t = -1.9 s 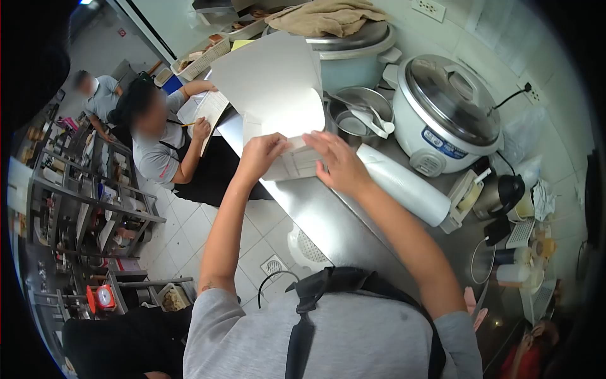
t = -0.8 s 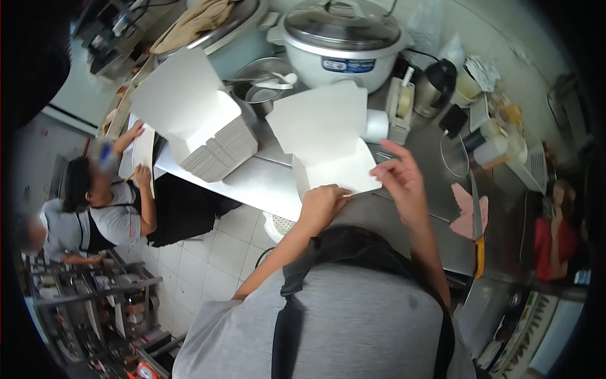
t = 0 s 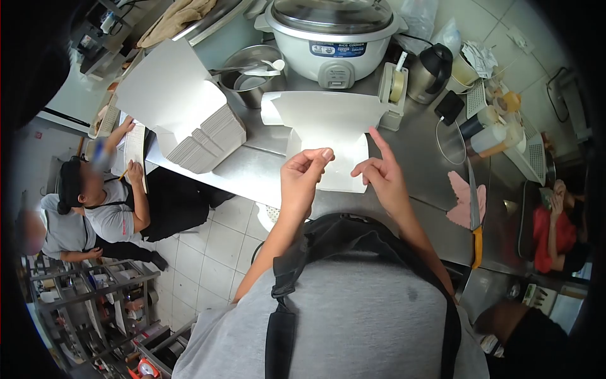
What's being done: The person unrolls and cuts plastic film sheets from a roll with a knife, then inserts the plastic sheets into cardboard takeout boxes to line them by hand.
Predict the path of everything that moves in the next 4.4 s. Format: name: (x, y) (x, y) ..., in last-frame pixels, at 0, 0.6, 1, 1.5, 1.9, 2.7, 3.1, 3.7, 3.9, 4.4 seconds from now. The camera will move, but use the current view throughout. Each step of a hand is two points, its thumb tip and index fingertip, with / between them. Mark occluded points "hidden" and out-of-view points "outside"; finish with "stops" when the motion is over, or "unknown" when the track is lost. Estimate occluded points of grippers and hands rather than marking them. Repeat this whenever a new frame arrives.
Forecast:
white cardboard takeout box: (327, 140) (327, 140) (327, 140) (327, 140) (326, 141) (282, 157) (266, 146) (276, 139) stops
roll of plastic film: (272, 108) (272, 108) (272, 108) (272, 108) (272, 108) (272, 108) (272, 108) (272, 108) (329, 100) (432, 175)
left hand: (329, 154)/(331, 154) (331, 159)/(332, 150) (326, 162)/(336, 155) (319, 167)/(327, 156) (292, 169)/(292, 149) (252, 184)/(250, 168) (249, 175)/(243, 165) (274, 258)/(278, 251) (286, 223)/(291, 215) (308, 173)/(302, 163)
right hand: (359, 170)/(357, 140) (346, 162)/(340, 164) (352, 155)/(352, 171) (338, 164)/(340, 155) (322, 168)/(318, 155) (295, 163)/(294, 150) (398, 125)/(409, 117) (377, 127)/(386, 125) (371, 109)/(373, 117) (471, 206)/(465, 199)

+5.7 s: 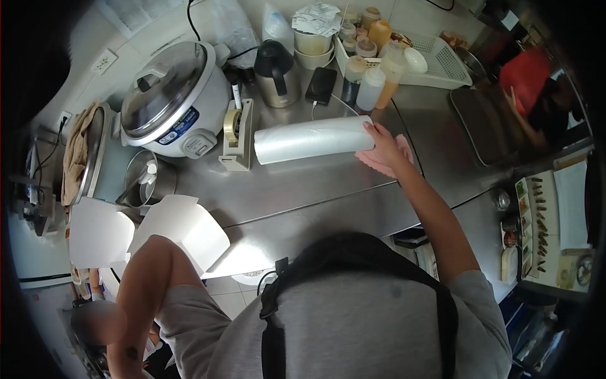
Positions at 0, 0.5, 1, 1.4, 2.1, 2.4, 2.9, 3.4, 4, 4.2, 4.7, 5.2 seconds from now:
yellow-handled knife: (404, 171) (404, 171) (404, 171) (404, 171) (404, 171) (404, 171) (404, 171) (404, 171) (401, 161) (414, 162) (451, 160) (454, 167)
pink cloth: (383, 159) (383, 159) (383, 159) (383, 159) (383, 159) (383, 159) (383, 159) (383, 159) (383, 159) (383, 159) (383, 159) (462, 176)
clear plastic film sheet: hidden hidden hidden (319, 173) (308, 141) (307, 146) (314, 205) (323, 213) (322, 222) (322, 219) (318, 222) (317, 214)

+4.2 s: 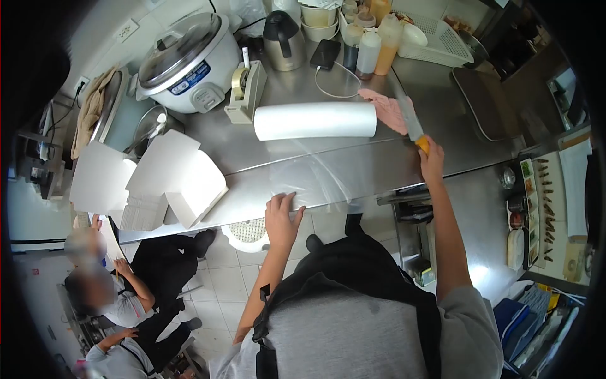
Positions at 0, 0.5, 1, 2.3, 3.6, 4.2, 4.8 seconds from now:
roll of plastic film: (315, 120) (315, 120) (315, 120) (315, 120) (313, 83) (297, 113) (308, 87)
yellow-handled knife: (413, 123) (450, 126) (454, 135) stops
pink cloth: (386, 111) (386, 111) (462, 138) (479, 183) stops
white charging cable: (338, 83) (338, 83) (338, 83) hidden hidden (337, 87) (312, 46)
clear plastic film sheet: (320, 172) (318, 181) (316, 172) (314, 124) (325, 155) stops
left hand: (300, 207)/(291, 194) (286, 192)/(267, 184) (282, 187)/(279, 191) (239, 142)/(243, 139) (310, 99)/(318, 70) (295, 125)/(305, 89) (303, 96)/(316, 63)
right hand: (421, 151)/(429, 136) (436, 132)/(444, 115) (471, 142)/(471, 141) (419, 120)/(396, 111) (370, 93)/(369, 86) (346, 81)/(349, 78) (314, 28)/(316, 26)

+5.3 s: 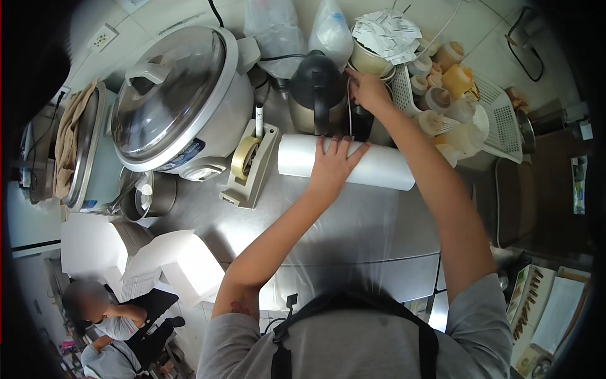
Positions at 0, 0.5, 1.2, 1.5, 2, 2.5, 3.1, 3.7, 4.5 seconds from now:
roll of plastic film: (347, 162) (340, 168) (339, 170) (339, 170) (339, 170) (339, 170) (339, 170) (339, 170) (340, 182)
white charging cable: (349, 99) (366, 121) stops
clear plastic film sheet: (346, 232) (346, 232) (335, 245) (332, 247) (328, 268) (347, 305) (340, 281) (339, 268) (331, 256)
left hand: (342, 177)/(368, 142) (335, 192)/(341, 146) (286, 314)/(282, 314) (287, 310)/(284, 305) (286, 321)/(291, 315) (276, 344)/(294, 337) (303, 340)/(296, 332) (303, 331)/(300, 329) (303, 315)/(303, 312)
right hand: (353, 80)/(348, 66) (399, 219)/(392, 206) (375, 309)/(377, 309) (361, 317)/(357, 312) (362, 326)/(359, 324) (406, 364)/(403, 354) (379, 329)/(380, 326) (378, 320)/(380, 315) (334, 210)/(326, 200)

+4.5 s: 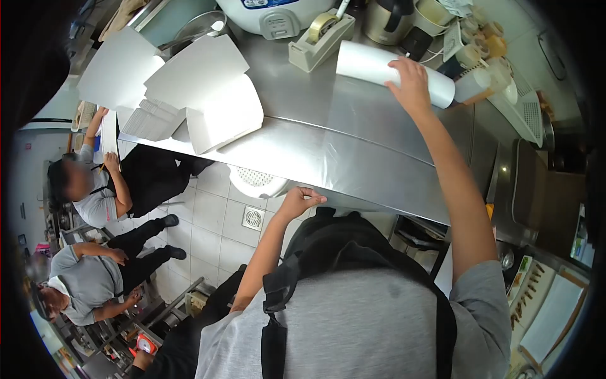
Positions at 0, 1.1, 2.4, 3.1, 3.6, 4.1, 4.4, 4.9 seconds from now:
yellow-handled knife: hidden (492, 196) (434, 107) (408, 94) (403, 89) (436, 100) (461, 114) (488, 142)
clear plastic film sheet: (365, 152) (396, 154) (383, 134) (382, 134) (382, 134) (381, 137) stops
left hand: (322, 201)/(322, 200) (406, 132)/(406, 106) (344, 100)/(330, 95) (347, 102)/(339, 89) stops
right hand: (391, 81)/(390, 65) (479, 227)/(489, 224) (456, 120)/(452, 105) (435, 108)/(420, 91) (437, 104)/(419, 87) (469, 118)/(453, 98) (487, 133)/(474, 113) (512, 164)/(503, 143)

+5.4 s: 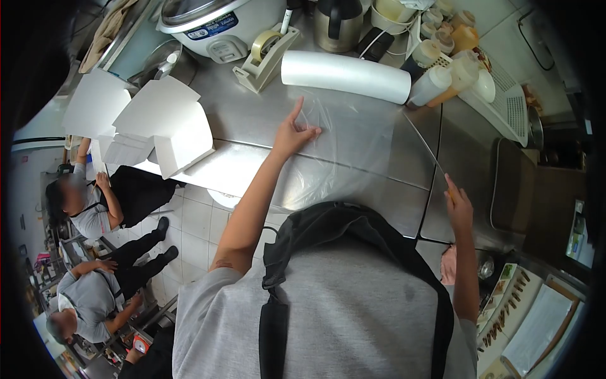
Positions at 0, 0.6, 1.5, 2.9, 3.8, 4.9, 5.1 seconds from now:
clear plastic film sheet: (339, 156) (331, 157) (330, 161) (351, 156) (340, 165) (338, 182) (333, 187)
left hand: (315, 131)/(300, 101) (302, 134)/(304, 113) (304, 128)/(301, 113) (337, 164)/(338, 165) (359, 131)/(342, 118) (384, 172)/(390, 178) (372, 187)/(378, 188)
right hand: (450, 194)/(450, 175) (456, 181)/(453, 163) (456, 180)/(454, 165) (320, 81)/(315, 50) (354, 99)/(342, 55) (356, 94)/(345, 53) (361, 88)/(349, 48)

